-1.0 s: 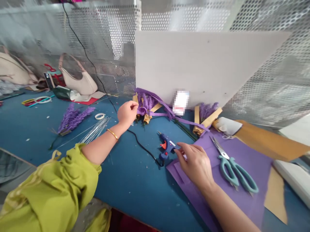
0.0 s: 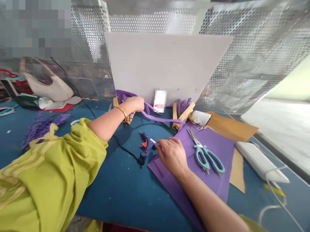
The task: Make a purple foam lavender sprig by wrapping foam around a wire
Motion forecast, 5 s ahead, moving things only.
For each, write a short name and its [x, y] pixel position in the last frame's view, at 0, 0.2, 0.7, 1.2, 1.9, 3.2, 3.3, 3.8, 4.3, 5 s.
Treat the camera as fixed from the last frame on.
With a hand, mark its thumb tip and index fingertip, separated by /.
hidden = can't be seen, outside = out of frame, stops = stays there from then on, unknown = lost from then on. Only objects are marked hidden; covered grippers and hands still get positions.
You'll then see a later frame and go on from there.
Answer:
purple foam strip: [157, 119] [147, 129] [89, 179] [79, 173] [72, 178] [147, 184] [144, 187] [162, 213] [157, 219] [135, 184]
blue hot glue gun: [148, 144] [148, 144] [148, 144] [148, 144] [146, 145] [167, 132] [166, 133] [163, 134] [169, 130] [167, 133]
left hand: [144, 112]/[142, 111] [143, 113]/[135, 115] [99, 147]/[89, 160] [82, 160]/[86, 160] [106, 167]/[108, 165] [154, 195]/[157, 192] [150, 188]/[153, 183] [147, 152]/[132, 156] [142, 153]/[144, 155] [156, 148]/[157, 150]
right hand: [158, 144]/[158, 146] [163, 140]/[163, 138] [151, 154]/[146, 151] [155, 151]/[158, 157] [144, 150]/[150, 156] [161, 135]/[163, 133] [159, 137]/[159, 135] [160, 136]/[159, 135] [167, 133]/[164, 131] [156, 139]/[158, 140]

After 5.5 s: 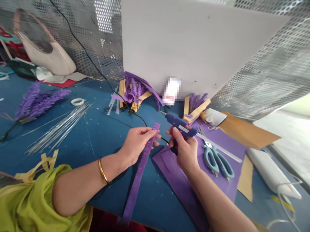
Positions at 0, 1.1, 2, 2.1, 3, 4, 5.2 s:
purple foam strip: [139, 174] [133, 166] [134, 163] [134, 163] [131, 165] [130, 166] [130, 168]
blue hot glue gun: [180, 128] [173, 135] [171, 134] [171, 134] [168, 136] [162, 140] [164, 134]
left hand: [159, 130]/[161, 133] [149, 121]/[150, 118] [149, 119]/[150, 118] [148, 118]/[149, 118] [146, 116]/[148, 117] [144, 113]/[146, 114] [146, 115]/[145, 115]
right hand: [174, 128]/[169, 133] [166, 141]/[167, 140] [165, 140]/[166, 143] [165, 140]/[166, 143] [162, 143]/[165, 143] [158, 145]/[165, 150] [162, 132]/[159, 135]

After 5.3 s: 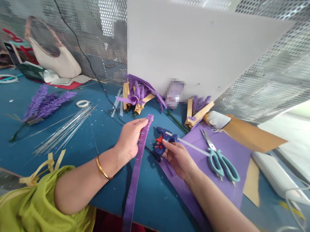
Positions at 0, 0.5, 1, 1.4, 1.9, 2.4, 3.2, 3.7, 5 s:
blue hot glue gun: [164, 138] [157, 140] stops
green stem wire: hidden hidden hidden hidden [172, 115] [178, 112] [202, 129] [195, 121] [194, 130]
left hand: [152, 119]/[152, 120] [154, 121]/[154, 121] [154, 122]/[155, 124] [155, 122]/[155, 125] [155, 122]/[156, 125] [156, 122]/[156, 126] [156, 125]/[156, 126] [156, 126]/[157, 128] [155, 124]/[157, 125]
right hand: [161, 139]/[159, 141] [179, 129]/[178, 131] [184, 123]/[183, 126] [183, 123]/[182, 126] [169, 113]/[167, 112] [175, 107]/[172, 109] [204, 130]/[199, 127] [194, 121]/[192, 121] [182, 118]/[180, 121]

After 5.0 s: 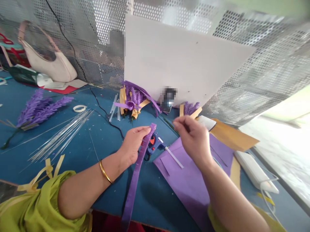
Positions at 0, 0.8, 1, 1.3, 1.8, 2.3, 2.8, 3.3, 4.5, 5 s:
blue hot glue gun: [155, 142] [155, 142] [155, 142] [155, 142] [154, 140] [171, 131] [185, 134] [172, 145] stops
green stem wire: [186, 133] [187, 150] [195, 151] [189, 158] [199, 166] stops
left hand: [152, 128]/[154, 129] [153, 131]/[155, 128] [152, 130]/[153, 128] [151, 127]/[151, 126] [148, 125]/[149, 123] [150, 126]/[149, 124] [149, 127]/[150, 125] [151, 127]/[152, 125] stops
right hand: [176, 123]/[175, 126] [174, 138]/[168, 138] [178, 138]/[175, 139] [165, 142]/[167, 152] [150, 142]/[155, 150] [164, 134]/[166, 134] [176, 136]/[172, 134] [162, 146]/[166, 153] [161, 146]/[171, 154] [161, 146]/[172, 155]

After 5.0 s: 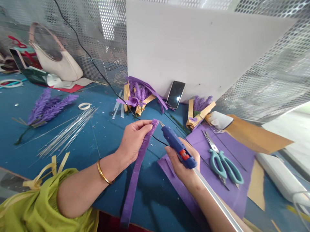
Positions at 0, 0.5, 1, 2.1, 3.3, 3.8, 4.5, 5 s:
purple foam strip: [135, 172] [134, 173] [136, 170] [134, 171] [136, 176] [138, 178] stops
blue hot glue gun: [178, 146] [174, 147] [172, 148] [173, 146] [157, 134] stops
green stem wire: [212, 171] [212, 171] [212, 171] [212, 171] [208, 156] [200, 159] [199, 162] [199, 163]
left hand: [155, 125]/[156, 123] [154, 124]/[155, 122] [153, 122]/[153, 119] [147, 116]/[147, 115] [156, 126]/[158, 125] [163, 132]/[166, 133] [164, 132]/[167, 131] [165, 134]/[166, 136]
right hand: [166, 146]/[177, 157] [163, 147]/[176, 158] [162, 150]/[176, 159] [162, 146]/[166, 154] [185, 138]/[185, 139] [179, 139]/[177, 143] [175, 141]/[170, 136] [174, 142]/[168, 141]

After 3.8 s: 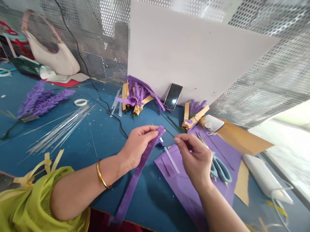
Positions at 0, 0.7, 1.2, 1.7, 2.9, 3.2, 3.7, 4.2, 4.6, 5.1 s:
green stem wire: [196, 159] [195, 161] [194, 161] [194, 161] [195, 164] [203, 163] [196, 161] [191, 166] [191, 167] [186, 168]
left hand: [162, 131]/[165, 133] [163, 132]/[166, 131] [164, 133]/[165, 136] [164, 130]/[163, 137] [166, 131]/[164, 141] [166, 134]/[164, 143] [163, 134]/[162, 143] [164, 134]/[164, 145] [165, 136]/[164, 144] [166, 137]/[166, 144]
right hand: [177, 139]/[175, 143] [173, 140]/[168, 136] [172, 141]/[167, 140] [172, 142]/[166, 142] [174, 147]/[164, 137] [174, 147]/[163, 139] [176, 146]/[168, 137] [176, 149]/[163, 136] [178, 146]/[166, 140] [181, 144]/[176, 141]

